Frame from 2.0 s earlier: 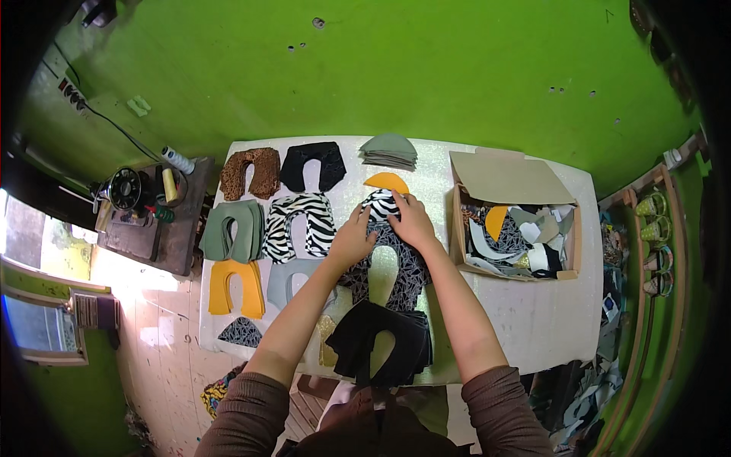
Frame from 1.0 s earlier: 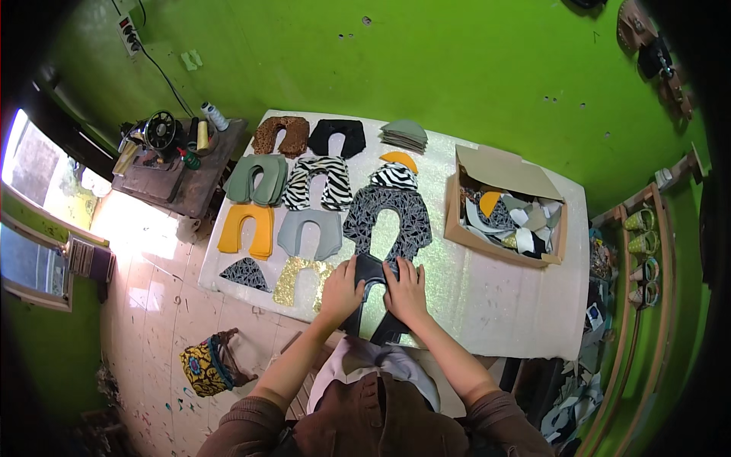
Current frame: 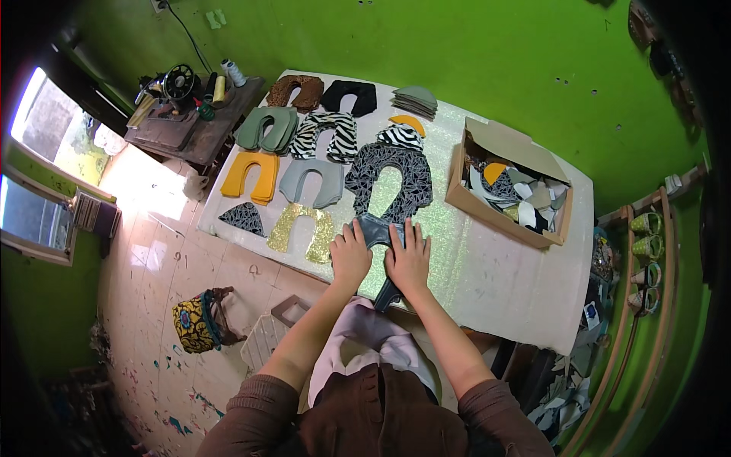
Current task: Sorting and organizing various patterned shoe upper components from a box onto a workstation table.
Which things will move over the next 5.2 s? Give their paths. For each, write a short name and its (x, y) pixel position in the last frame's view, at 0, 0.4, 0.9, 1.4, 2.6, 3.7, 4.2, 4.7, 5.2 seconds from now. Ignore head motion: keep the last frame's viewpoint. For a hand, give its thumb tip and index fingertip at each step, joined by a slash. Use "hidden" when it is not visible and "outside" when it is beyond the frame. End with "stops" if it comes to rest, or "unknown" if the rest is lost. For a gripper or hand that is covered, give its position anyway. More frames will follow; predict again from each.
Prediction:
stack of black U-shaped shoe uppers: (378, 233) (380, 232) (393, 240) (387, 235) stops
yellow semicircular piece: (493, 173) (493, 173) (493, 173) (493, 173) (487, 177) (411, 111) (410, 125) (407, 131) (408, 134)
left hand: (367, 251)/(353, 222) (377, 248)/(367, 219) (392, 242)/(392, 215) (448, 227)/(450, 206) (485, 188)/(489, 161) (394, 108)/(393, 108) (396, 121)/(395, 119) (390, 129)/(393, 124) (395, 137)/(398, 126)
right hand: (391, 251)/(394, 226) (391, 240)/(397, 216) (404, 242)/(408, 240) (458, 247)/(457, 240) (498, 182)/(494, 167) (431, 124)/(428, 118) (427, 146)/(424, 135) (424, 149)/(423, 139) (419, 146)/(425, 146)

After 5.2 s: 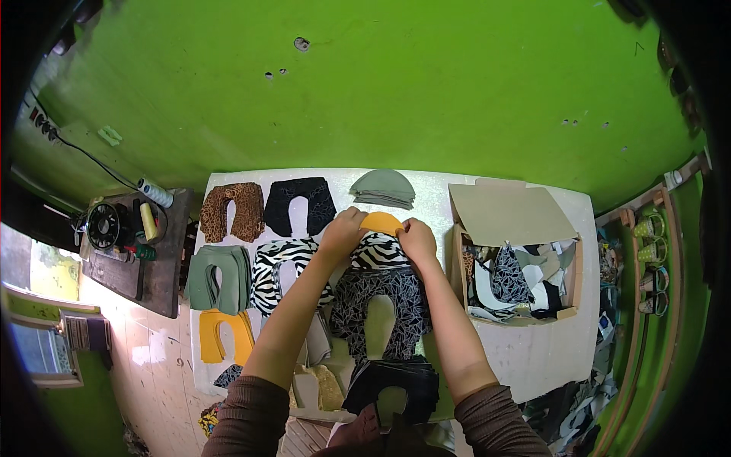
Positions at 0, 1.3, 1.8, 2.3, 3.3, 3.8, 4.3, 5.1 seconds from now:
black patterned triangular piece: (509, 276) (509, 276) (504, 274) (486, 257) (529, 268) (545, 271) (524, 296) (438, 346)
left hand: (366, 231)/(366, 215) (446, 317)/(459, 305) (494, 294)/(490, 275) (495, 270)/(461, 251) (525, 288)/(523, 250) (535, 293)/(525, 261) (506, 312)/(505, 288) (419, 367)/(405, 345)
right hand: (397, 233)/(403, 227) (461, 328)/(458, 320) (514, 286)/(515, 274) (504, 285)/(500, 268) (535, 270)/(530, 253) (553, 271)/(551, 270) (542, 297)/(541, 281) (463, 345)/(460, 328)

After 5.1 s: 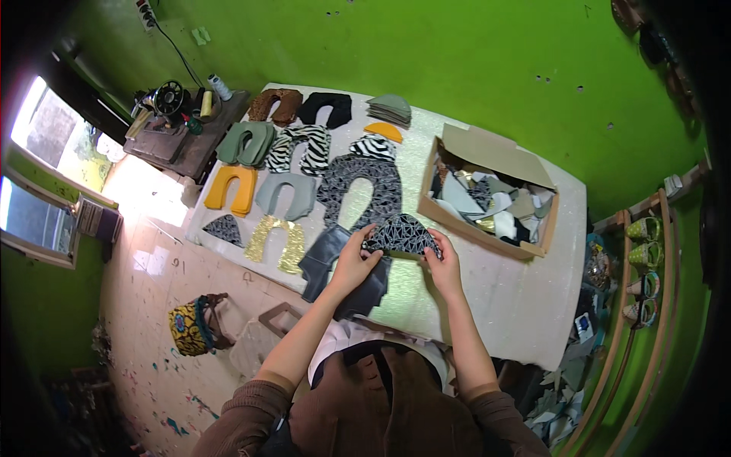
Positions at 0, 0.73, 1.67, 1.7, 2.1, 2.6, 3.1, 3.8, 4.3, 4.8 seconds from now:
black patterned triangular piece: (401, 235) (311, 237) (260, 244) (256, 244) (229, 233) (228, 228) (225, 228) stops
left hand: (379, 253)/(372, 225) (291, 244)/(291, 231) (247, 257)/(248, 244) (243, 255)/(244, 242) (218, 241)/(221, 230) (219, 238)/(222, 226) (222, 243)/(225, 226) (226, 247)/(232, 223) stops
right hand: (425, 249)/(426, 230) (339, 256)/(342, 237) (286, 262)/(289, 245) (282, 260)/(285, 243) (254, 250)/(258, 238) (252, 249)/(256, 236) (239, 248)/(246, 228) (238, 250)/(242, 224) (233, 255)/(237, 222) (235, 256)/(239, 223)

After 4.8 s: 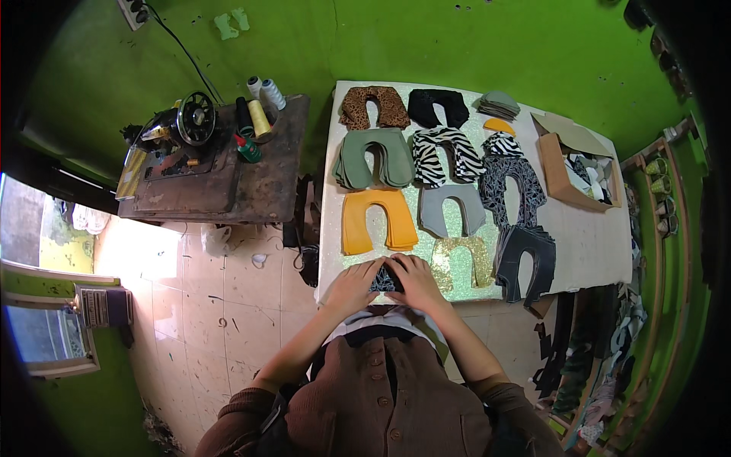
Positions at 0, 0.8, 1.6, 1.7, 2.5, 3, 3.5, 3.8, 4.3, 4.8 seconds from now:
open cardboard box: (579, 173) (579, 173) (579, 173) (579, 173) (579, 173) (579, 173) (579, 173) (581, 174) (585, 201) (592, 204)
gold glitter U-shaped upper with white backing: hidden hidden hidden hidden (586, 185) (586, 185) (586, 185) (586, 185) (586, 185) (570, 216)
left hand: (376, 294)/(381, 257) (379, 299)/(385, 276) (491, 282)/(496, 271) (495, 285)/(499, 274) (535, 265)/(537, 253) (576, 243)/(579, 231) (567, 200)/(569, 188) (568, 206)/(566, 201) (564, 239)/(562, 232) (575, 233)/(571, 225)
right hand: (391, 296)/(389, 257) (401, 293)/(400, 270) (499, 279)/(498, 267) (503, 280)/(501, 270) (535, 265)/(538, 246) (578, 240)/(577, 226) (585, 190)/(581, 184) (579, 210)/(577, 207) (579, 240)/(577, 239) (569, 229)/(573, 224)

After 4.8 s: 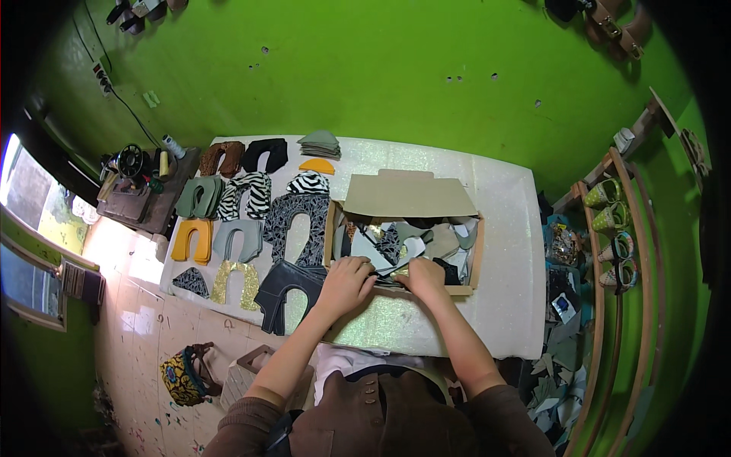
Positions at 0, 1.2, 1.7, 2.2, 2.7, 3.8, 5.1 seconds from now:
gold glitter U-shaped upper with white backing: (403, 262) (386, 233) (395, 244) (412, 254) (413, 257) (431, 264) (264, 257)
left hand: (373, 280)/(370, 269) (380, 220)/(381, 223) (391, 230)/(397, 234) (394, 236)/(387, 225) (400, 251)/(401, 235) (414, 270)/(419, 260) (251, 266)/(252, 253)
right hand: (400, 278)/(412, 272) (415, 264)/(417, 251) (412, 268)/(409, 245) (426, 250)/(429, 254) (421, 257)/(422, 262) (421, 264)/(416, 250) (290, 256)/(293, 251)

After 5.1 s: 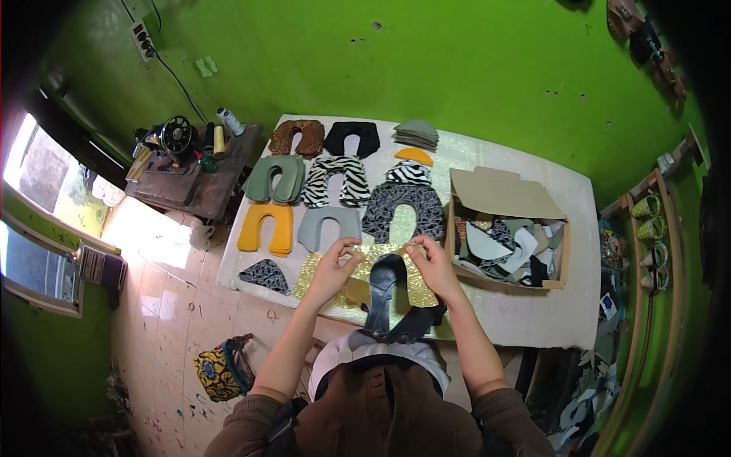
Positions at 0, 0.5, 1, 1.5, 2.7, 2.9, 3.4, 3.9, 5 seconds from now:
gold glitter U-shaped upper with white backing: (386, 250) (330, 266) (326, 260) (329, 262) (339, 260) stops
gold glitter U-shaped upper with white backing: hidden hidden hidden hidden (488, 222) (488, 222) (507, 219) (526, 215) (520, 231)
left hand: (361, 259)/(360, 245) (311, 270)/(315, 258) (310, 267)/(314, 258) (328, 282)/(325, 261) (461, 259)/(460, 252) (470, 239)/(476, 225) (465, 223)/(472, 203) (486, 237)/(483, 225) (496, 217)/(496, 212)
right hand: (408, 250)/(409, 243) (355, 279)/(348, 268) (351, 285)/(349, 267) (335, 292)/(343, 266) (479, 257)/(477, 250) (488, 238)/(483, 232) (468, 228)/(468, 225) (524, 217)/(524, 216) (512, 240)/(510, 229)

